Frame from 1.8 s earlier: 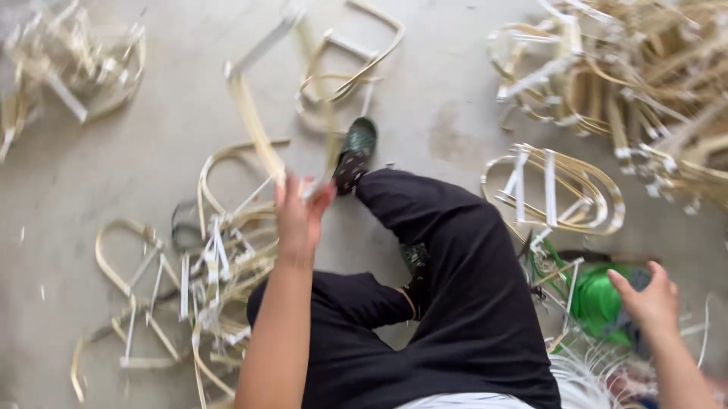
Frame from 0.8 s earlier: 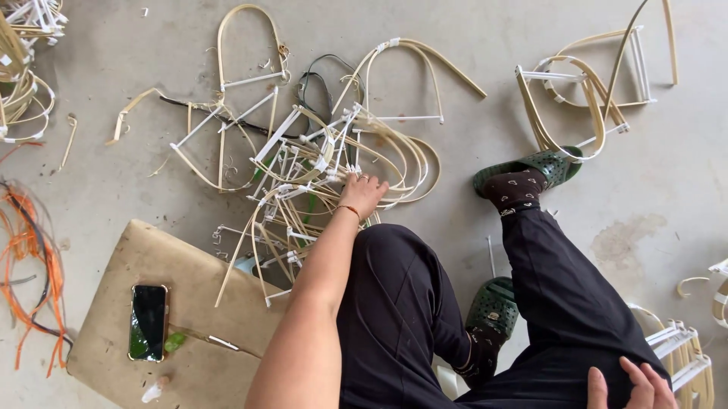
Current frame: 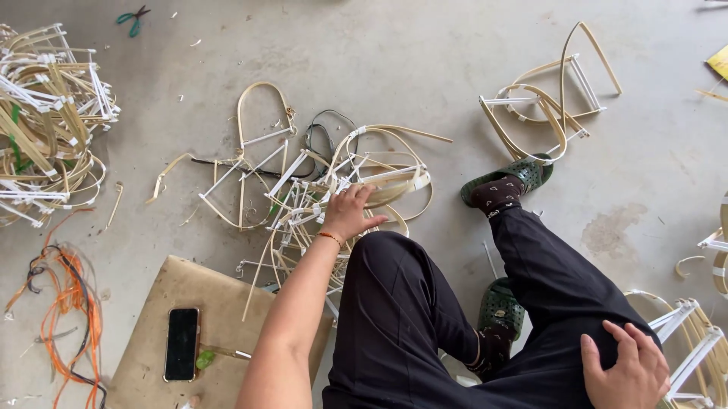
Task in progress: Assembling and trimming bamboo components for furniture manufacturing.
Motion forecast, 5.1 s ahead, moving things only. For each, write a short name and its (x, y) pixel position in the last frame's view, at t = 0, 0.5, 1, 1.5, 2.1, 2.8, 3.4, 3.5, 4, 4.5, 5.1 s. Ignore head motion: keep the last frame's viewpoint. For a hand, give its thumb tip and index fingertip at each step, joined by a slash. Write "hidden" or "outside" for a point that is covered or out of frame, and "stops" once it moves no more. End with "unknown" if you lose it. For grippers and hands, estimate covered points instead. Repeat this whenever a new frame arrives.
U-shaped bamboo frame with white crossbar: hidden hidden hidden hidden (363, 113) (563, 228) (495, 306) (451, 296) (341, 232) (380, 293) (398, 353)
U-shaped bamboo frame with white crossbar: hidden hidden hidden hidden (299, 97) (449, 190) (462, 257) (474, 264) (495, 325) (489, 354) (566, 339)
taped bamboo arch with white crossbar: (384, 182) (405, 213) (425, 202) stops
left hand: (384, 214)/(373, 189) (396, 172)/(401, 167) (351, 178)/(354, 179) (348, 194)/(344, 195) (308, 155)/(312, 151) (391, 220)/(423, 208) (440, 249)/(455, 249) (443, 257)/(460, 259) (429, 268)/(450, 281) (448, 263)/(470, 285) (434, 322)/(452, 292)

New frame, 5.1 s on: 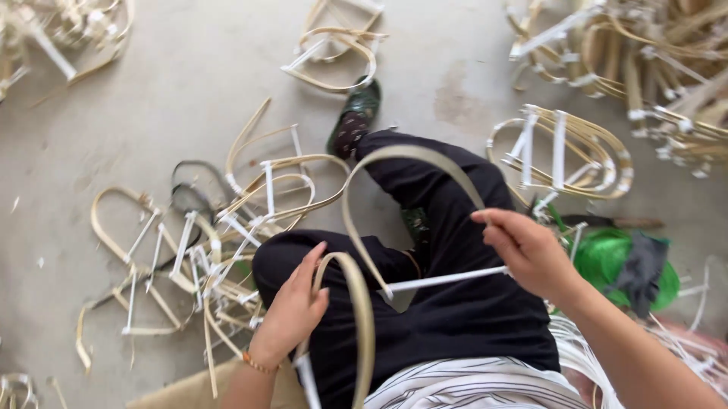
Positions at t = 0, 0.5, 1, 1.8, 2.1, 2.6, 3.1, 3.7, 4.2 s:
U-shaped bamboo frame with white crossbar: (423, 222) (486, 187) (400, 170) (451, 236) (406, 219) (474, 274) (445, 218) (441, 229) (379, 241)
dark grey work glove: (640, 270) (640, 270) (627, 258) (400, 205) (424, 215) (413, 222) (401, 230) (436, 200) (634, 241)
left hand: (331, 288)/(328, 254) (407, 244)/(396, 208) (399, 252)/(410, 240) (380, 272)/(399, 272) (377, 294)/(400, 293) (403, 272)/(412, 257) (397, 266)/(404, 260) (415, 281)/(431, 270) (355, 265)/(372, 253)
right hand: (490, 232)/(481, 215) (547, 243)/(530, 229) (619, 262)/(635, 265) (406, 214)/(406, 210) (422, 197)/(426, 185) (403, 222)/(412, 222) (401, 221)/(400, 214) (432, 217)/(443, 192) (612, 248)/(639, 231)

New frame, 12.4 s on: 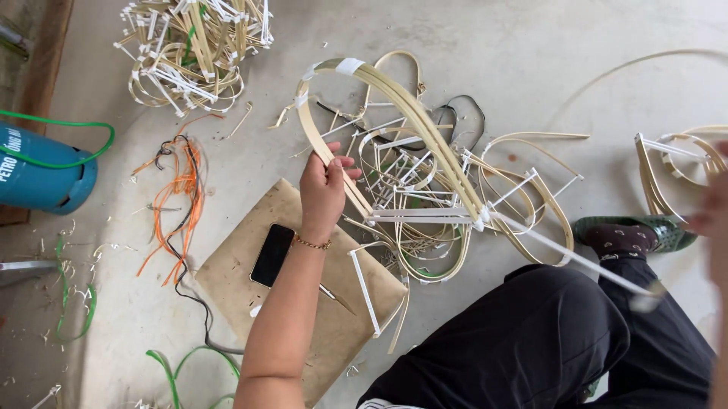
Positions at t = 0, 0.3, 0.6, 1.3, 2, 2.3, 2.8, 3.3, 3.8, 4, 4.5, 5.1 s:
taped double bamboo frame with white crossbars: (389, 148) (415, 158) (500, 194) (591, 347) outside (668, 378) (653, 388) (692, 376) outside (615, 405) (628, 361) (629, 330)
left hand: (336, 160)/(338, 147) (359, 163)/(363, 148) (425, 188)/(429, 169) outside/(630, 315) (617, 354)/(637, 346) (642, 374)/(648, 364) outside/(661, 403) outside (559, 399)/(565, 389) outside outside (616, 383)/(622, 375)
right hand: (679, 178)/(702, 171) (575, 245)/(574, 219) (564, 303)/(587, 249) (602, 359)/(579, 330) outside/(575, 396) outside/(695, 408) outside/(658, 390) outside outside outside outside outside

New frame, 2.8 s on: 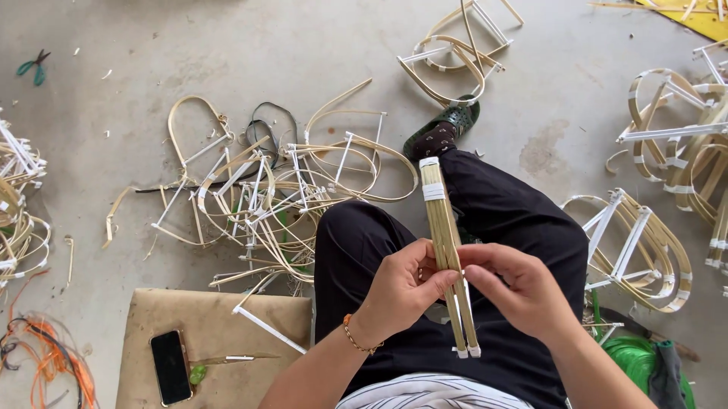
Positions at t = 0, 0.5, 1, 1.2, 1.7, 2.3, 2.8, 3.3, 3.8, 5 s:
taped double bamboo frame with white crossbars: (447, 256) (458, 230) (499, 276) (456, 279) (453, 238) (446, 214) (450, 240) (372, 248) (376, 256) (367, 261)
knife with wooden handle: (645, 333) (645, 333) (645, 333) (645, 333) hidden hidden hidden (541, 379) (470, 365) (485, 360)
left hand: (455, 274)/(454, 264) (471, 289)/(468, 276) (438, 301)/(444, 287) (431, 353)/(442, 358) (479, 280)/(489, 274) (455, 261)/(464, 249) (435, 282)/(447, 272) (400, 314)/(427, 291) (398, 328)/(429, 310) (409, 328)/(432, 297)
right hand: (470, 272)/(456, 253) (481, 290)/(477, 274) (508, 374)/(512, 365) (511, 372)/(508, 358) (602, 330)/(607, 320) (625, 341)/(617, 335) (692, 338)/(678, 322) (533, 329)/(494, 312) (445, 354)/(428, 296) (462, 347)/(462, 289)

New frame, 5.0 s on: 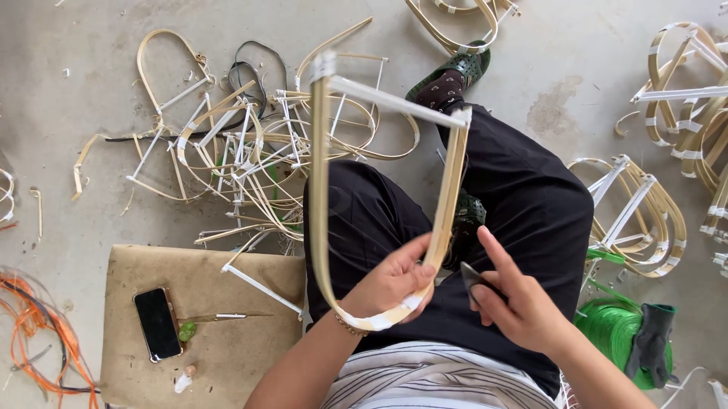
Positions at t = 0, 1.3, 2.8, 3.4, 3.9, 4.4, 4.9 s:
taped double bamboo frame with white crossbars: (387, 202) (369, 266) (333, 184) (359, 210) (370, 215) (389, 246) (391, 247)
knife with wooden handle: (500, 304) (554, 342) (558, 337) (573, 316) (565, 308) (612, 247) (608, 254)
left hand: (433, 270)/(455, 240) (408, 252)/(410, 246) (402, 220)/(409, 225) (407, 274)/(412, 284) (413, 282)/(417, 293) (427, 307)/(429, 320) (420, 308)/(417, 322)
right hand: (480, 292)/(482, 234) (445, 254)/(414, 231) (485, 259)/(463, 259) (465, 277)/(447, 224) (462, 280)/(450, 223) (521, 206)/(541, 152) (508, 230)/(512, 248)

